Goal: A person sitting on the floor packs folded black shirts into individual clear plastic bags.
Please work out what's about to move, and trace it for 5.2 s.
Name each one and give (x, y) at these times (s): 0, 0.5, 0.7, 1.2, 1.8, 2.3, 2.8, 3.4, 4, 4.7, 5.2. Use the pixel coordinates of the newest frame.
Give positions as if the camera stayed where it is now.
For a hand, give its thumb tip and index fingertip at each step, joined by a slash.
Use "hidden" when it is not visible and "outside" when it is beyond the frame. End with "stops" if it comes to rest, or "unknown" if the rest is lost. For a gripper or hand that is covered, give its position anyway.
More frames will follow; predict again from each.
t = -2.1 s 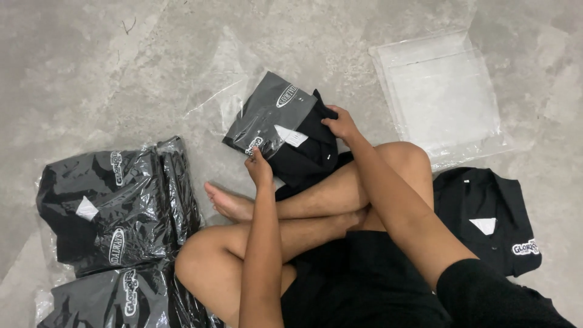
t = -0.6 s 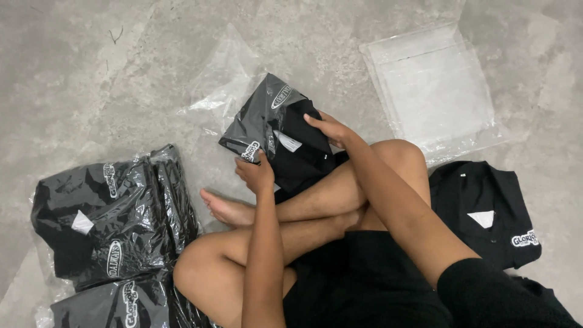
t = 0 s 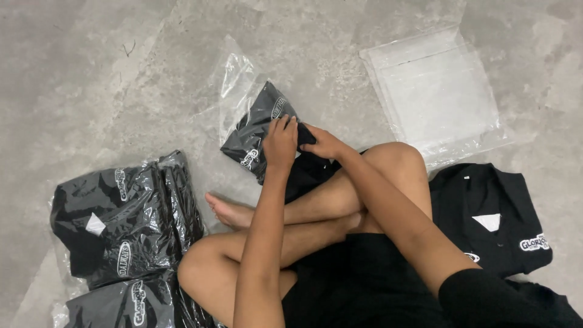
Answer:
folded black shirt: (271, 135) (282, 130) (272, 132) (269, 137) (278, 128) (258, 133) (267, 125) (281, 121) (274, 110) (280, 118) (290, 112)
clear plastic bag: (251, 109) (258, 101) (252, 104) (253, 110) (261, 114) (251, 112) (260, 112) (274, 112) (270, 103) (278, 118) (291, 116)
left hand: (295, 124)/(293, 118) (258, 134)/(243, 127) (238, 156)/(230, 164) (239, 152)/(240, 155) (266, 159)/(270, 159) (305, 135)/(290, 112) (286, 135)/(275, 120) (259, 152)/(266, 158) (311, 147)/(295, 115) (256, 151)/(231, 156) (283, 161)/(285, 161)
right hand: (295, 146)/(291, 124) (309, 122)/(316, 113) (302, 131)/(304, 131) (288, 150)/(288, 157) (301, 132)/(295, 138) (293, 132)/(288, 139) (289, 133)/(289, 137) (298, 134)/(292, 139) (283, 134)/(294, 129) (295, 128)/(289, 136) (299, 126)/(291, 131)

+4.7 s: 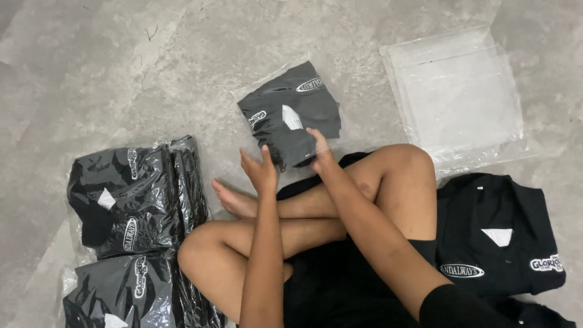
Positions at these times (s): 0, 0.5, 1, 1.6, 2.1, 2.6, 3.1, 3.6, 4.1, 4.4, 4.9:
folded black shirt: (291, 114) (302, 109) (299, 111) (298, 111) (298, 109) (299, 111) (298, 115) (309, 103) (398, 64) (307, 107) (284, 110)
clear plastic bag: (290, 114) (302, 113) (299, 114) (297, 115) (298, 114) (299, 115) (300, 119) (309, 106) (398, 64) (307, 110) (284, 112)
left hand: (264, 145)/(240, 147) (290, 158)/(292, 158) (278, 167)/(278, 166) (332, 150)/(329, 148) (287, 145)/(276, 130) (285, 154)/(271, 153) (291, 159)/(275, 161) (279, 155)/(279, 156) (276, 154)/(282, 157) (282, 158)/(277, 158) (290, 167)/(290, 151)
right hand: (306, 126)/(299, 133) (310, 125)/(301, 128) (307, 127)/(301, 131) (309, 126)/(304, 136) (315, 119)/(303, 126) (309, 171)/(304, 173) (328, 120)/(346, 117) (337, 109)/(343, 101) (357, 107)/(365, 87) (290, 168)/(285, 149) (309, 150)/(313, 119)

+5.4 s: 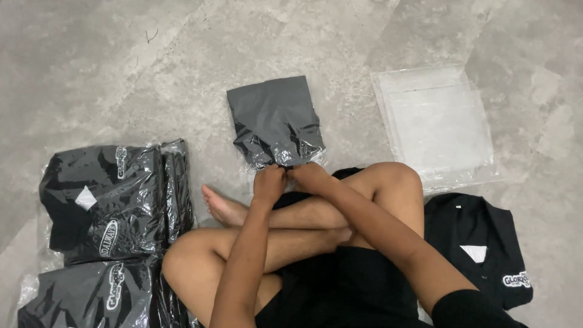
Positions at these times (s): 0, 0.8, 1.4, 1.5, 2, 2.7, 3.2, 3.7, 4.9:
left hand: (283, 176)/(282, 179) (282, 168)/(284, 168) (282, 169)/(284, 168) (281, 169)/(284, 168) (284, 176)/(285, 171) (291, 174)/(289, 174) (277, 178)/(278, 177) (256, 179)/(257, 179) (288, 174)/(289, 172)
right hand: (296, 189)/(292, 178) (305, 180)/(302, 177) (299, 179)/(296, 179) (297, 181)/(297, 180) (294, 177)/(289, 173) (294, 171)/(296, 170) (291, 172)/(293, 171) (291, 171)/(293, 171) (318, 171)/(318, 167)

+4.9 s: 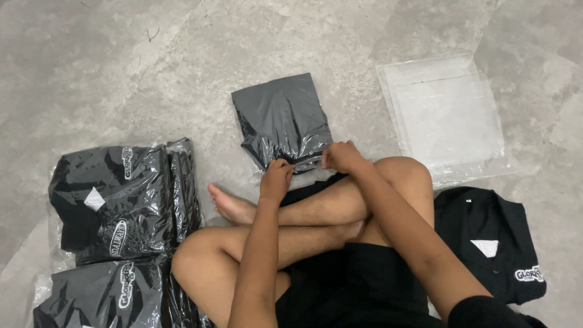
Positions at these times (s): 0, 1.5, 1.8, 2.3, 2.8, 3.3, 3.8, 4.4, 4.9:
folded black shirt: (281, 121) (284, 128) (287, 140) (296, 150) (296, 154) (297, 152) (293, 153) (294, 151) (249, 132)
clear plastic bag: (281, 125) (284, 128) (287, 140) (296, 150) (296, 154) (297, 152) (293, 153) (294, 151) (249, 132)
left hand: (293, 171)/(294, 169) (285, 157)/(278, 146) (276, 148)/(269, 161) (265, 109)/(267, 121) (251, 108)/(247, 116) (269, 120)/(249, 122) (265, 134)/(255, 125) (270, 158)/(254, 162) (228, 160)/(227, 158)
right hand: (324, 167)/(324, 163) (310, 134)/(314, 142) (312, 124)/(316, 135) (295, 93)/(302, 103) (289, 93)/(296, 99) (296, 109)/(303, 100) (294, 128)/(300, 103) (315, 149)/(331, 136) (283, 119)/(281, 103)

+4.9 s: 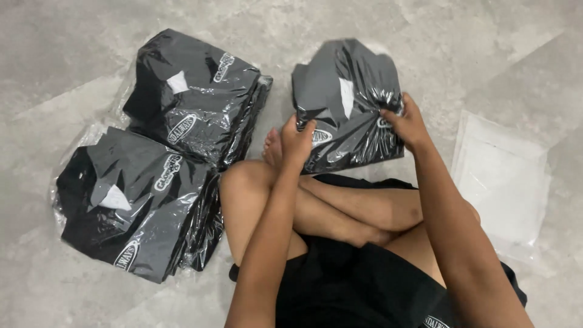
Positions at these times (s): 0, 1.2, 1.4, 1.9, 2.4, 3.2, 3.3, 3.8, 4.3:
folded black shirt: (347, 106) (196, 92) (196, 92) hidden hidden hidden hidden hidden hidden
clear plastic bag: (347, 106) (196, 92) (196, 92) hidden hidden hidden hidden hidden hidden
left hand: (314, 120)/(311, 118) (219, 153)/(186, 142) (311, 175)/(301, 150) outside outside outside outside outside outside
right hand: (381, 112)/(387, 97) (313, 116)/(323, 84) (451, 195)/(477, 180) outside outside outside outside outside outside

